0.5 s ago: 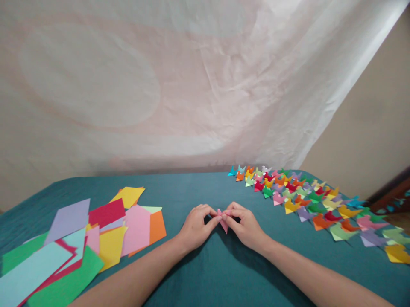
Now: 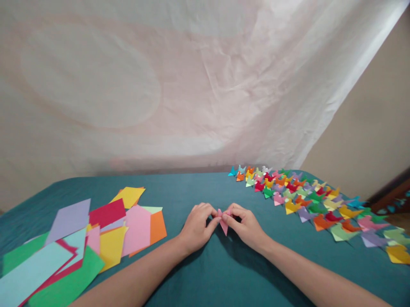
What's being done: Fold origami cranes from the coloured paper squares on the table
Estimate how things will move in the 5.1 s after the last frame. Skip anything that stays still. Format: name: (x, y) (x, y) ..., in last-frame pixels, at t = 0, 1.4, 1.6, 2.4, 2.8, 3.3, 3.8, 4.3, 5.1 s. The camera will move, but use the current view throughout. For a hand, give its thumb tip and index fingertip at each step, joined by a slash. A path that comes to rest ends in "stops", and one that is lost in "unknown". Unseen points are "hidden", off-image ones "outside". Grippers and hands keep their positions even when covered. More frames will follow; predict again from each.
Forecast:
left hand: (220, 218)/(218, 222) (217, 212)/(217, 216) (217, 213)/(217, 216) (216, 211)/(216, 214) (216, 214)/(218, 212) (217, 213)/(219, 213) (217, 214)/(218, 215) (216, 214)/(217, 215) (209, 225)/(220, 219)

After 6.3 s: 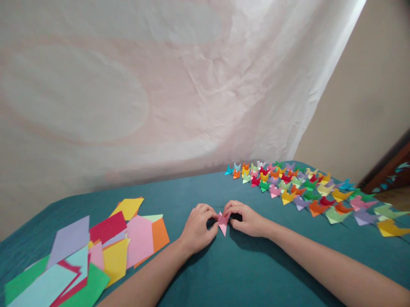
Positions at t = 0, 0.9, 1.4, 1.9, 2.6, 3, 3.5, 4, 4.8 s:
pink origami crane: (223, 223) (221, 221) (220, 218) (219, 215) (221, 213) (220, 213) (221, 216) stops
left hand: (217, 224)/(221, 222) (222, 226)/(218, 218) (220, 223)/(219, 209) (220, 219)/(218, 210) (219, 219)/(218, 209) (217, 218)/(215, 210) (216, 219)/(222, 215) (218, 220)/(222, 219) (218, 221)/(222, 219)
right hand: (233, 221)/(224, 222) (225, 218)/(224, 222) (224, 220)/(222, 222) (223, 223)/(223, 221) (224, 216)/(229, 222) (228, 209)/(227, 211) (224, 213)/(224, 217) (223, 217)/(224, 219) (222, 227)/(218, 214)

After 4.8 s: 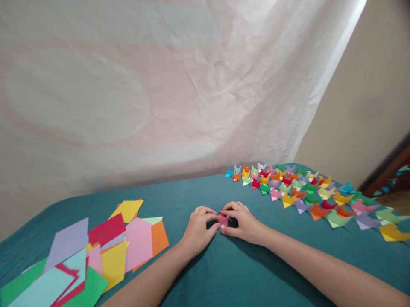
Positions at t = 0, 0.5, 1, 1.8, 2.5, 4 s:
pink origami crane: (223, 221) (223, 220) (223, 221) (223, 221) (223, 224) (237, 248)
left hand: (219, 224)/(223, 222) (219, 224)/(221, 220) (218, 225)/(221, 220) (219, 224)/(221, 219) (219, 224)/(221, 225) (234, 247)/(236, 248)
right hand: (223, 231)/(219, 217) (225, 227)/(221, 209) (226, 229)/(222, 208) (229, 223)/(224, 215) (226, 224)/(226, 226) (244, 247)/(243, 247)

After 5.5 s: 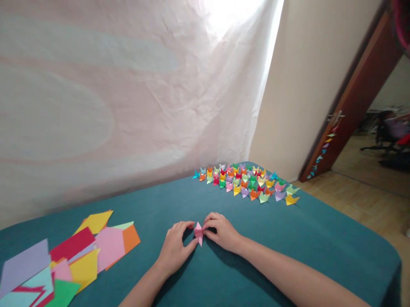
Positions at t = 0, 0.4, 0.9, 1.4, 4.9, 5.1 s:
pink origami crane: (199, 233) (234, 200) (278, 198) (273, 202) (269, 207) (269, 207)
left hand: (197, 239)/(196, 227) (195, 237)/(195, 225) (195, 237)/(196, 227) (195, 237)/(196, 228) (84, 255)/(88, 237) (77, 256)/(86, 235)
right hand: (204, 232)/(202, 233) (240, 200)/(238, 202) (284, 199)/(282, 199) (278, 203)/(276, 203) (161, 302)/outside (161, 302)/outside

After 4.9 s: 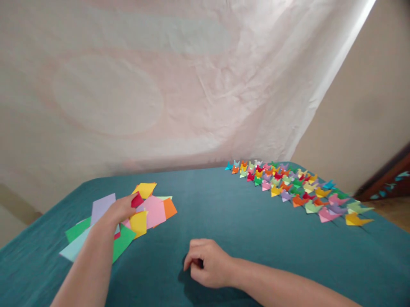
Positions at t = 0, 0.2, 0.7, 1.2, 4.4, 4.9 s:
light blue paper square: (75, 247) (75, 247) (75, 247) (75, 247) hidden (131, 214)
left hand: (137, 210)/(139, 197) (133, 209)/(138, 195) (127, 206)/(130, 191) (127, 206)/(130, 201) unknown

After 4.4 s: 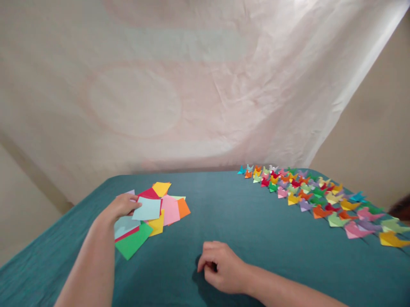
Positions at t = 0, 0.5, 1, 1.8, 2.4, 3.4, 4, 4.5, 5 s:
light blue paper square: hidden (148, 209) (166, 212) (207, 220) (207, 216) (211, 215) (233, 219) (241, 229) (238, 228)
red paper square: hidden (162, 207) (179, 210) (220, 218) (219, 216) (155, 207) stops
right hand: (210, 270)/(201, 276) (210, 271)/(200, 277) (210, 270)/(201, 276) (223, 214)/(219, 216) (223, 210)/(222, 215) (223, 211)/(224, 217) (248, 230)/(243, 225) (260, 236)/(253, 237) (253, 231)/(252, 237)

